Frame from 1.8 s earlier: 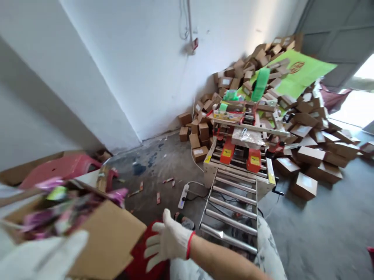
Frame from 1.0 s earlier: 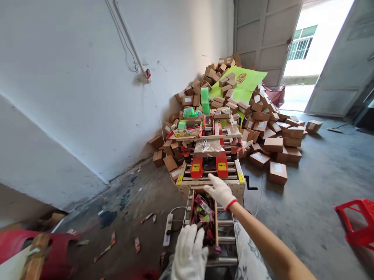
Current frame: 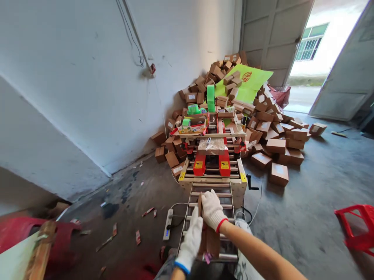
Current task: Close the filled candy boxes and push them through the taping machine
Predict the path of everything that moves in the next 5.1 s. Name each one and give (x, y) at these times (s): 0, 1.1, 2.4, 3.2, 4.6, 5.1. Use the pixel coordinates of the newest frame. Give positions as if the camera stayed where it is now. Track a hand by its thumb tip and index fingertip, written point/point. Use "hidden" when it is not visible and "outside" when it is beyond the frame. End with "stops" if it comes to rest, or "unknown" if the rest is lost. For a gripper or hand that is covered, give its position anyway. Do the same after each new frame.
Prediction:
cardboard candy box: (209, 226) (209, 192) (214, 199) (215, 192) hidden hidden
right hand: (203, 202)/(202, 198) (221, 224)/(209, 191) (213, 210)/(214, 210) (214, 180)/(220, 174) outside unknown

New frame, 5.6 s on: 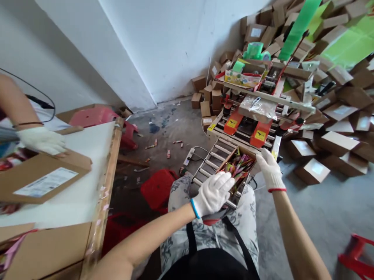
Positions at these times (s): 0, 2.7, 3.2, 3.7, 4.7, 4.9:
cardboard candy box: (46, 179) (27, 176) (69, 154) (232, 173) (240, 168) (242, 172)
left hand: (229, 191)/(233, 180) (50, 154)/(32, 161) (115, 161)/(113, 171) (229, 193)/(226, 195) (238, 183)/(236, 174) (238, 184)/(242, 177)
right hand: (255, 154)/(259, 148) (181, 170)/(184, 166) (151, 148)/(140, 153) (241, 186)/(240, 178) (257, 181)/(259, 175) (256, 184)/(260, 179)

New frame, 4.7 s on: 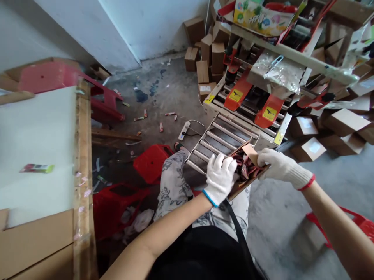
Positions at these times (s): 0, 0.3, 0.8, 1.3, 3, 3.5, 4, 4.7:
cardboard candy box: hidden hidden hidden hidden outside outside (236, 170) (228, 166)
left hand: (236, 174)/(235, 164) (236, 176)/(241, 169) (236, 183)/(238, 163) (237, 182)/(237, 165) outside (53, 251)/(58, 243) (224, 189)/(222, 187) (219, 164)/(223, 148)
right hand: (259, 173)/(261, 166) (256, 174)/(261, 169) (247, 149)/(246, 140) (244, 150)/(243, 141) unknown

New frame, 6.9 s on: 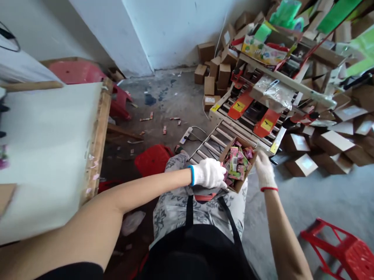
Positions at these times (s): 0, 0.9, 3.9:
cardboard candy box: (238, 163) (231, 158) hidden
left hand: (224, 185)/(216, 180) (233, 183)/(233, 163) (224, 178)/(216, 171)

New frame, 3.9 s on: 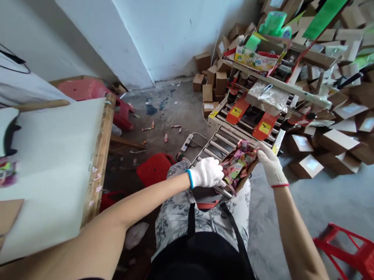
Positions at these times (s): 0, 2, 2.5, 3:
cardboard candy box: hidden hidden (143, 148) (238, 167)

